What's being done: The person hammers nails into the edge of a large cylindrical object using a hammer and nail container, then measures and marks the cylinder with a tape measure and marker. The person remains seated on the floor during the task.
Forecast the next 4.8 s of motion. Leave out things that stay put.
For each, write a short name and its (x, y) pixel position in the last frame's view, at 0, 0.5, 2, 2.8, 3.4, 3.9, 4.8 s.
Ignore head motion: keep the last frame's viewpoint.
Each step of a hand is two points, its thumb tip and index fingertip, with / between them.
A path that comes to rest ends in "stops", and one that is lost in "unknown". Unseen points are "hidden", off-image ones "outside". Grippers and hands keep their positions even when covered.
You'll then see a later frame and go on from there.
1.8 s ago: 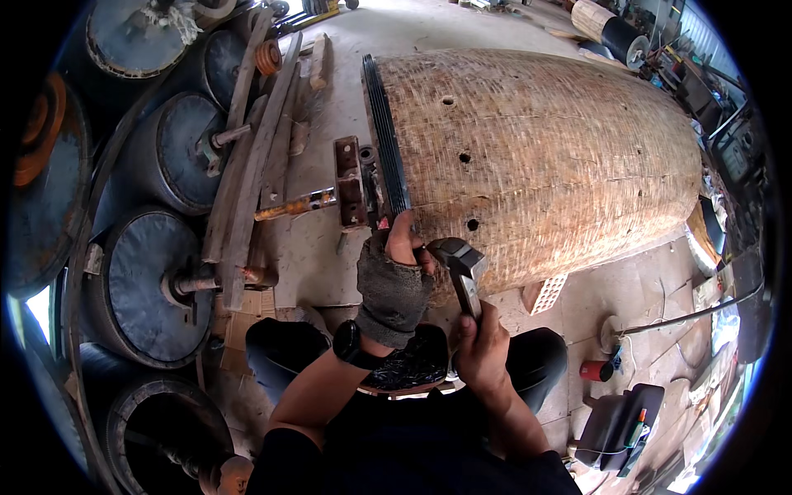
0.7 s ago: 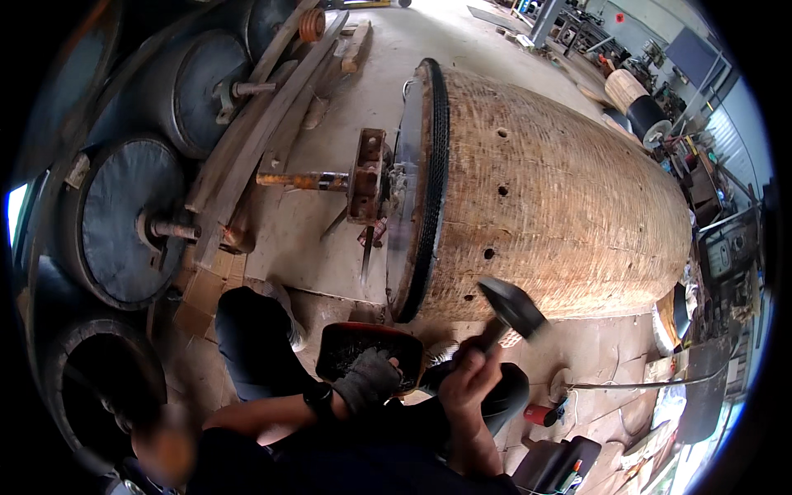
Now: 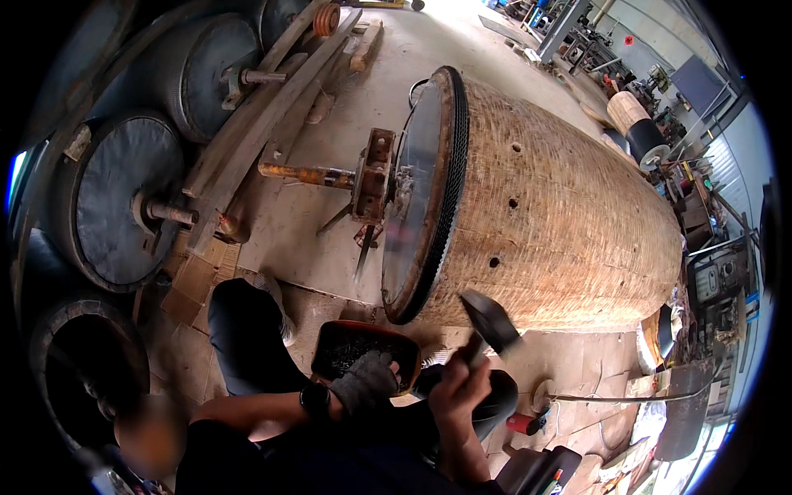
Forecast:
steel hammer with wooden handle: (483, 334) (505, 353) (452, 333) (449, 319) (449, 317) (488, 361) (455, 320)
large wooden cylinder with black rim strip: (557, 219) (557, 219) (559, 267) (552, 244) stops
left hand: (393, 388)/(392, 380) (396, 345)/(398, 333) (477, 213)/(481, 197) (430, 300)/(439, 255) (401, 356)/(406, 333) (380, 384)/(377, 373) (388, 395)/(381, 381)
right hand: (461, 358)/(463, 348) (463, 346)/(464, 343) (433, 366)/(440, 370) (436, 354)/(442, 352) (443, 352)/(449, 346) (459, 369)/(454, 359) (444, 354)/(447, 351)

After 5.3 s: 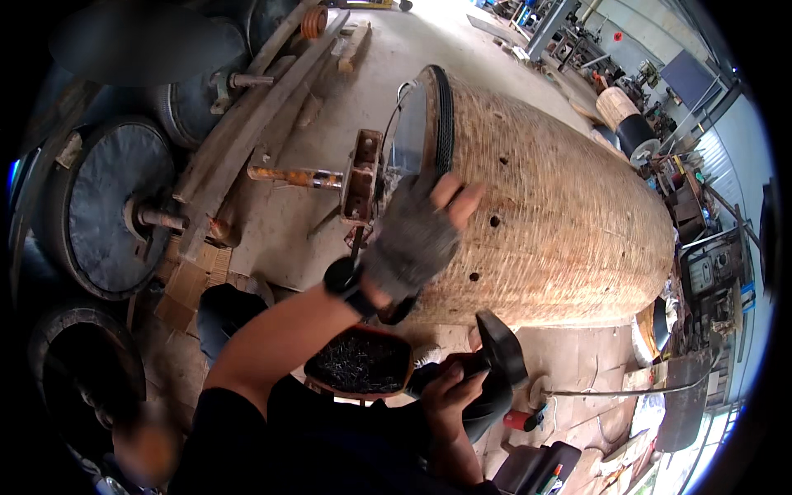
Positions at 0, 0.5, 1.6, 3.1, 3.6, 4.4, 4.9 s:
steel hammer with wooden handle: (491, 355) (445, 299) (440, 314) (496, 352) (449, 310) (481, 342) (451, 307)
large wooden cylinder with black rim strip: (551, 214) (546, 220) (542, 236) (542, 236) (542, 236) (544, 226) (544, 237)
left hand: (459, 210)/(477, 187) (473, 174)/(494, 158) (407, 285)/(423, 263) (387, 389)/(378, 376) (388, 360)/(391, 345) (474, 174)/(483, 164) (459, 132)/(468, 124)
right hand: (456, 359)/(458, 355) (434, 334)/(445, 326) (428, 349)/(437, 348) (456, 355)/(458, 341) (436, 346)/(442, 347) (442, 351)/(452, 341) (442, 337)/(449, 336)

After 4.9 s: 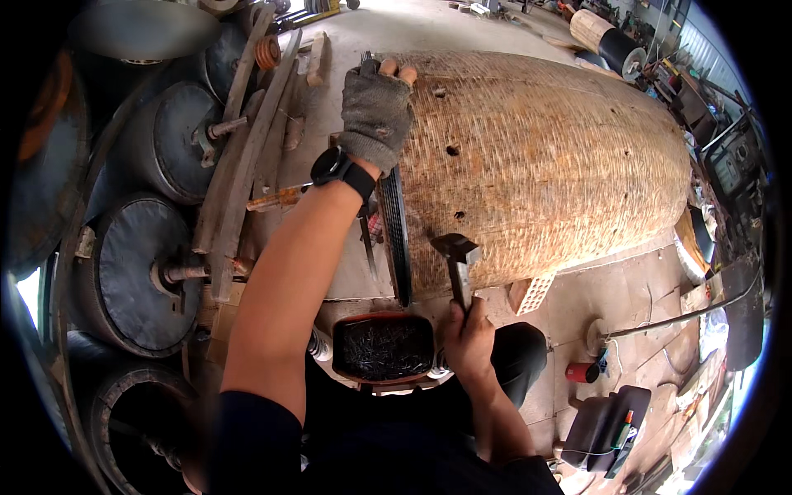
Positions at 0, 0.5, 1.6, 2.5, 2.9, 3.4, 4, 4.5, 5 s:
steel hammer with wooden handle: (458, 269) (453, 266) (455, 254) (451, 253) (470, 266) (499, 299) (461, 281) (461, 305) (452, 282)
large wooden cylinder with black rim strip: (540, 167) (528, 162) (528, 162) (528, 162) (528, 162) (528, 162) (527, 171) (530, 187) (530, 187)
left hand: (400, 91)/(406, 80) (396, 230)/(396, 211) (412, 248)/(393, 195) (412, 366)/(407, 362) (422, 365)/(418, 354) (403, 186)/(408, 161) (411, 142)/(427, 113) (419, 173)/(431, 163) (399, 262)/(400, 235)
right hand: (456, 302)/(464, 299) (449, 306)/(458, 306) (454, 300)/(465, 290) (448, 297)/(460, 295) (458, 304)/(464, 304) (458, 311)/(467, 303) (453, 318)/(461, 314) (454, 337)/(466, 324) (445, 321)/(457, 308)

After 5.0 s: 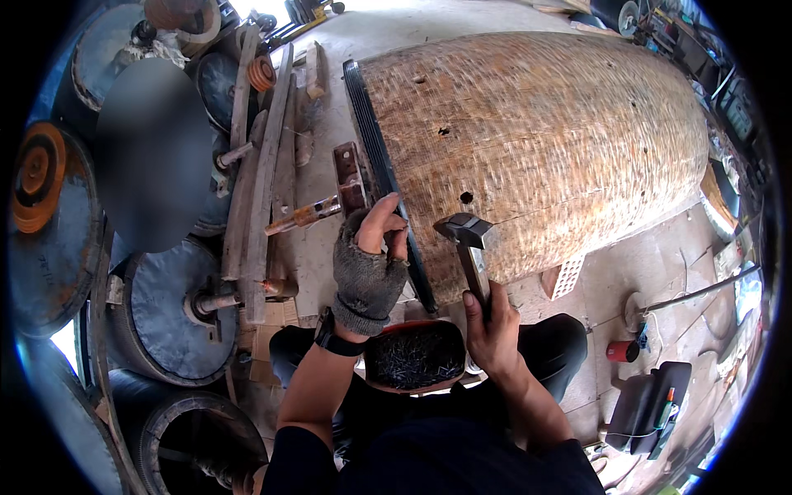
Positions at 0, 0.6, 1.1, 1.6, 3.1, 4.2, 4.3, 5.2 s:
steel hammer with wooden handle: (469, 252) (460, 250) (461, 249) (471, 244) (435, 307) (435, 184) (441, 191) (430, 192)
perforated red brick: (562, 277) (562, 277) (562, 277) (562, 277) (562, 277) (570, 264) stops
left hand: (401, 232)/(393, 197) (397, 237)/(395, 191) (415, 235)/(398, 184) (421, 235)/(397, 177) (435, 303)/(452, 308) (443, 196)/(428, 155) (444, 197)/(430, 155) (440, 205)/(412, 150)
right hand: (467, 298)/(479, 282) (460, 298)/(473, 282) (465, 297)/(476, 281) (473, 294)/(485, 284) (537, 318)/(551, 309) (554, 268)/(582, 248) (549, 262)/(578, 243) (552, 256)/(575, 239)

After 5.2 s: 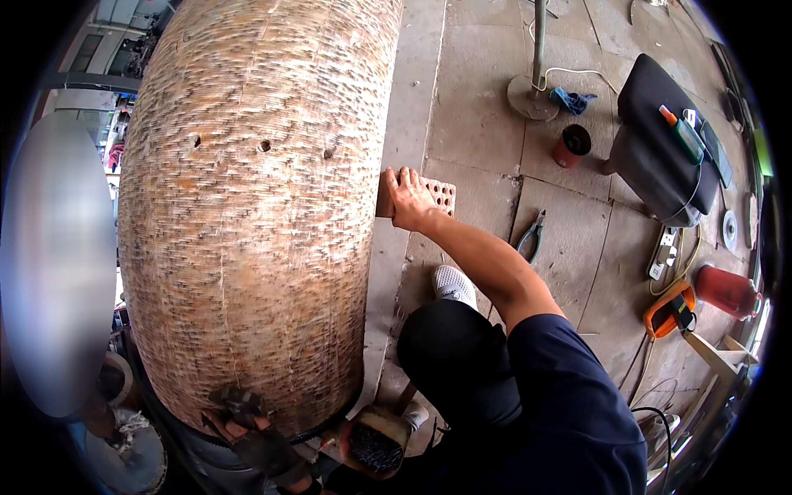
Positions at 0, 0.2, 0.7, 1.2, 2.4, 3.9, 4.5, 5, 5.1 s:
steel hammer with wooden handle: (241, 408) (241, 411) (242, 413) (236, 414) (239, 428) (381, 450) (270, 407) (285, 406) (271, 397)
perforated red brick: (416, 198) (416, 197) (419, 182) (418, 181) (418, 123) (415, 162) stops
left hand: (249, 415)/(211, 405) (228, 423)/(208, 405) (232, 417)/(209, 405) (237, 420)/(198, 408) (226, 420)/(204, 405) (382, 454)/(375, 449) (395, 445)/(386, 442) (239, 462)/(225, 463) (202, 449)/(187, 448)
right hand: (400, 209)/(393, 169) (400, 209)/(393, 168) (402, 194)/(398, 153) (403, 199)/(393, 154) (411, 151)/(399, 101) (404, 464)/(398, 454) (297, 432)/(303, 416) (306, 428)/(309, 418) (300, 426)/(311, 414)

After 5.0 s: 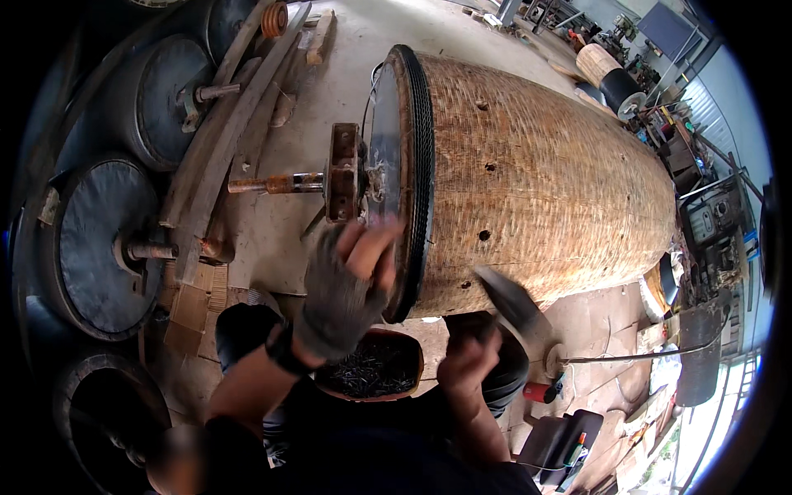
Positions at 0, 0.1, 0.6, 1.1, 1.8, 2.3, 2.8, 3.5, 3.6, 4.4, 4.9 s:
steel hammer with wooden handle: (501, 314) (464, 279) (538, 365) (463, 284) (471, 286) (471, 289) (463, 282) (457, 270) (487, 297) (462, 269) (549, 343)
left hand: (386, 249)/(393, 232) (422, 195)/(433, 169) (464, 152)/(476, 136) (459, 156)/(467, 142) (461, 128)/(465, 115) (463, 93)/(463, 80) (412, 254)/(427, 221) (427, 255)/(428, 198) (421, 280)/(427, 234) (396, 378)/(389, 372) (390, 347)/(388, 334)
right hand: (464, 330)/(460, 324) (458, 321)/(450, 319) (492, 364)/(473, 337) (454, 325)/(458, 328) (463, 324)/(463, 321) (455, 330)/(463, 328) (450, 324)/(461, 313) (453, 317)/(462, 306) (463, 328)/(471, 314) (454, 309)/(453, 316) (499, 353)/(482, 336)

